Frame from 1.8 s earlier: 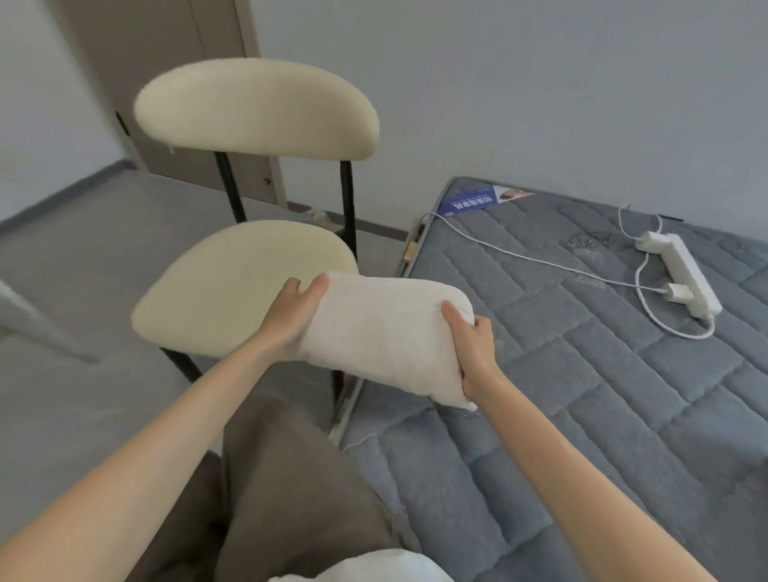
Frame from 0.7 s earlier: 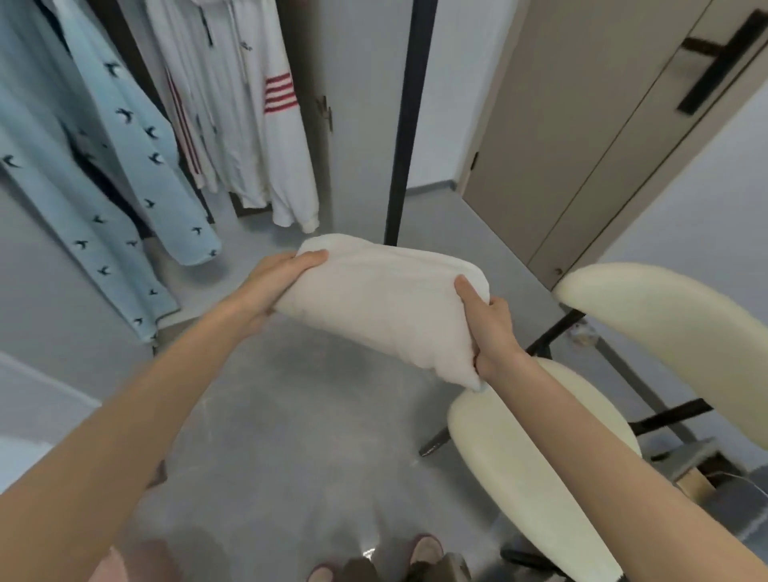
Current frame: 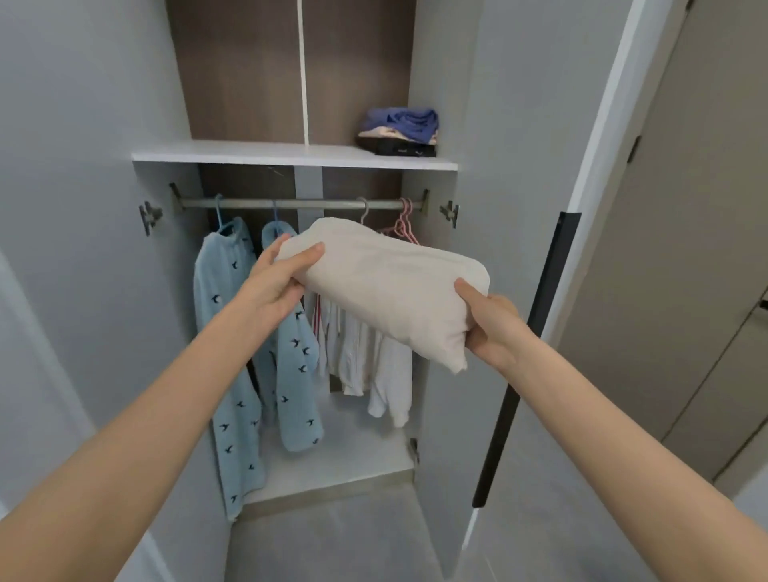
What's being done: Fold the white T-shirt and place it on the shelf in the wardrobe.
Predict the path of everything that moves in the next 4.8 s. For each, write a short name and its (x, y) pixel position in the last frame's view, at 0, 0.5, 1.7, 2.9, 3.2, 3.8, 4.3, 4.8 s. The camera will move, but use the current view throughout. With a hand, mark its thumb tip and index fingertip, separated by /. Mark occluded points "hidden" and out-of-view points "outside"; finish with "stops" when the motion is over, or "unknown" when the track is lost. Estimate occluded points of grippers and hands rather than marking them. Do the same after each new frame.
folded white T-shirt: (386, 286) (377, 133) (401, 97) (398, 114) stops
left hand: (322, 247)/(298, 235) (328, 96)/(319, 107) (383, 79)/(383, 89) (393, 99)/(395, 103) (385, 78)/(387, 70) (348, 82)/(349, 71) (249, 104)/(249, 80) (26, 172)/(33, 127)
right hand: (454, 283)/(454, 295) (425, 128)/(428, 140) (413, 88)/(428, 86) (407, 105)/(413, 100) (410, 81)/(412, 74) (395, 104)/(393, 91) (335, 147)/(330, 129) (233, 238)/(227, 216)

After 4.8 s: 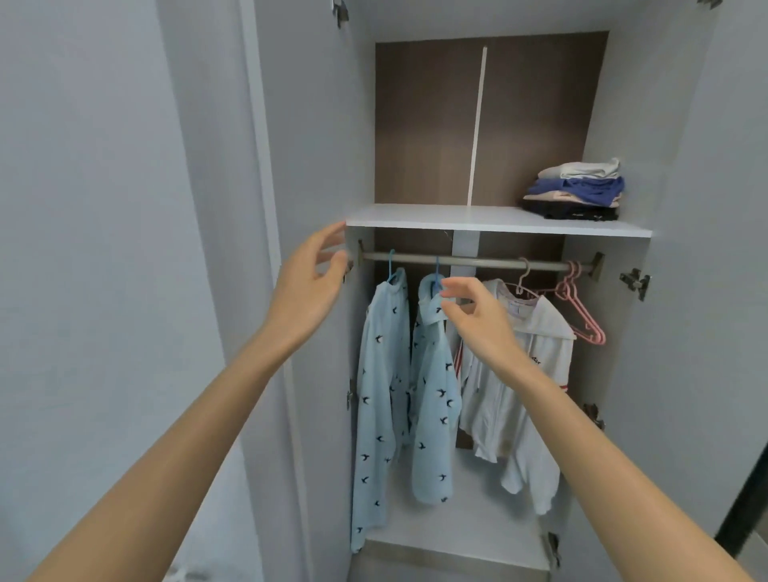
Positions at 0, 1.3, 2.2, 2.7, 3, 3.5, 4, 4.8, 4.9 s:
plain white wardrobe door: (317, 228) (326, 289) (404, 289) (424, 258) (424, 253) (420, 256) (468, 276) stops
white wardrobe door with black handle: (702, 324) (702, 324) (702, 324) (702, 324) (702, 324) (702, 324) (702, 324) (702, 324) (712, 286)
left hand: (340, 250)/(346, 219) (290, 328)/(312, 297) (400, 302)/(422, 267) (444, 298)/(446, 257) (447, 291)/(448, 252) (448, 285)/(450, 249) (450, 274)/(457, 254) (628, 323)/(639, 287) (662, 331)/(675, 294)
right hand: (447, 299)/(442, 280) (313, 360)/(331, 330) (443, 341)/(450, 341) (476, 312)/(473, 303) (477, 303)/(473, 295) (477, 300)/(471, 294) (505, 295)/(502, 285) (766, 350)/outside outside

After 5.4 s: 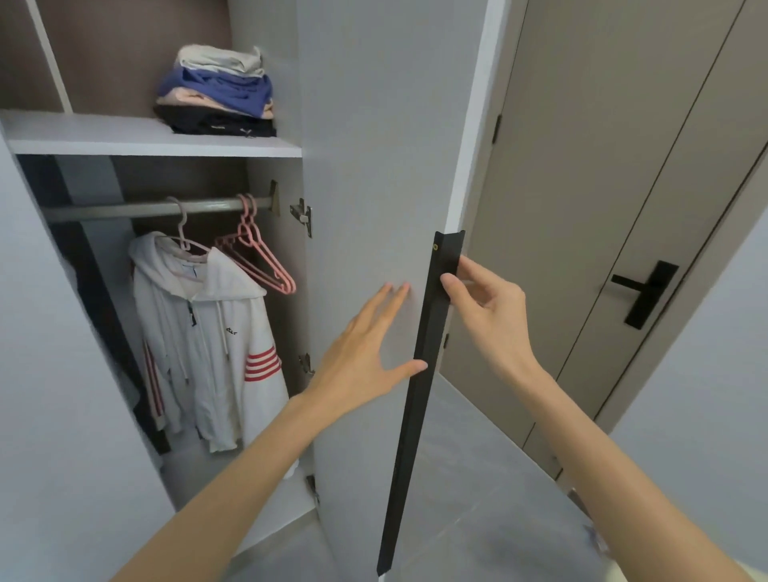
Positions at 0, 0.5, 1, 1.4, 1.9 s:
white wardrobe door with black handle: (372, 252) (301, 244) (261, 243) (279, 229) (295, 232)
left hand: (429, 362)/(406, 278) (342, 376)/(292, 298) (125, 343)/(89, 320) (90, 305)/outside (88, 286)/(6, 235)
right hand: (444, 273)/(440, 254) (305, 290)/(309, 271) (71, 262)/(64, 261) (33, 228)/(37, 229) (42, 214)/(46, 215)

